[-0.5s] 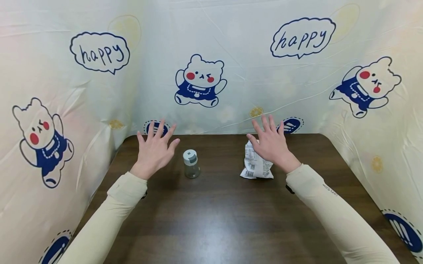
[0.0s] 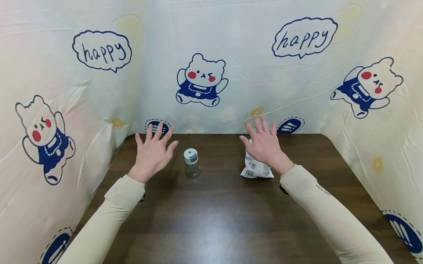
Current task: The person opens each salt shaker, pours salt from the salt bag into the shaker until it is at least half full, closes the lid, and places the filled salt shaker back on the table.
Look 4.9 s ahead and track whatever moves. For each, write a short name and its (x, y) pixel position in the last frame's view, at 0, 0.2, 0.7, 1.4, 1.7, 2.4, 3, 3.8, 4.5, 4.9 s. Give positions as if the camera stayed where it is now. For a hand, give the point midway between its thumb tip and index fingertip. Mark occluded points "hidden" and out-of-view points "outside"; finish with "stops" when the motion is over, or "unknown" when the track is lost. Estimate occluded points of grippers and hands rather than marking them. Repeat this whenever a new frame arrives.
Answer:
right hand: (237, 129) (234, 130) (225, 132) (215, 137) (212, 139) (204, 144) (192, 149) (184, 152) (182, 159) (182, 159)

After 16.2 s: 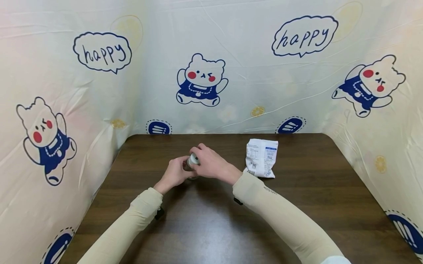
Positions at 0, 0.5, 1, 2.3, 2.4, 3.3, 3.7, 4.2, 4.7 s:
pale green shaker lid: (195, 159) (197, 161) (201, 166) (214, 176) (215, 177) (224, 182) (226, 186) (229, 191) (235, 196)
left hand: (190, 167) (190, 167) (189, 166) (189, 168) (189, 168) (189, 168) (189, 168) (183, 169) (177, 172)
right hand: (185, 160) (188, 162) (191, 166) (204, 175) (205, 176) (213, 182) (216, 185) (219, 189) (225, 196)

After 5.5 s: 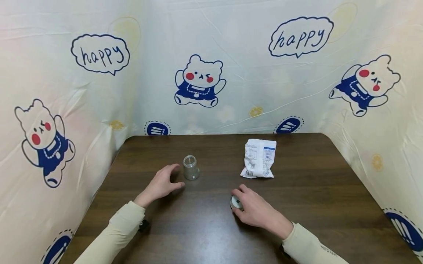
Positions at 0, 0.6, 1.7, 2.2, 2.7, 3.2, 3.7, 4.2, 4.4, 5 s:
left hand: (175, 175) (176, 176) (175, 176) (172, 175) (165, 170) (169, 157) (188, 141) (208, 134) (216, 133) (234, 133)
right hand: (227, 202) (228, 205) (228, 206) (228, 201) (237, 193) (247, 191) (259, 183) (266, 178) stops

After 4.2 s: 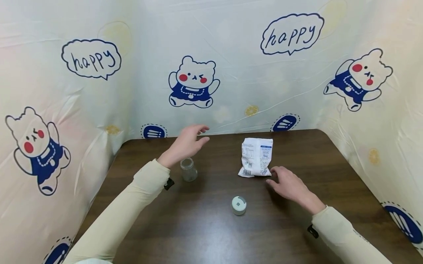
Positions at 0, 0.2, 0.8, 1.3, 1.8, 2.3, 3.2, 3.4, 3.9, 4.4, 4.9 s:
left hand: (203, 135) (211, 133) (229, 133) (238, 135) (245, 137) (247, 142) (248, 153) (248, 153) (249, 153) (248, 154) (251, 155)

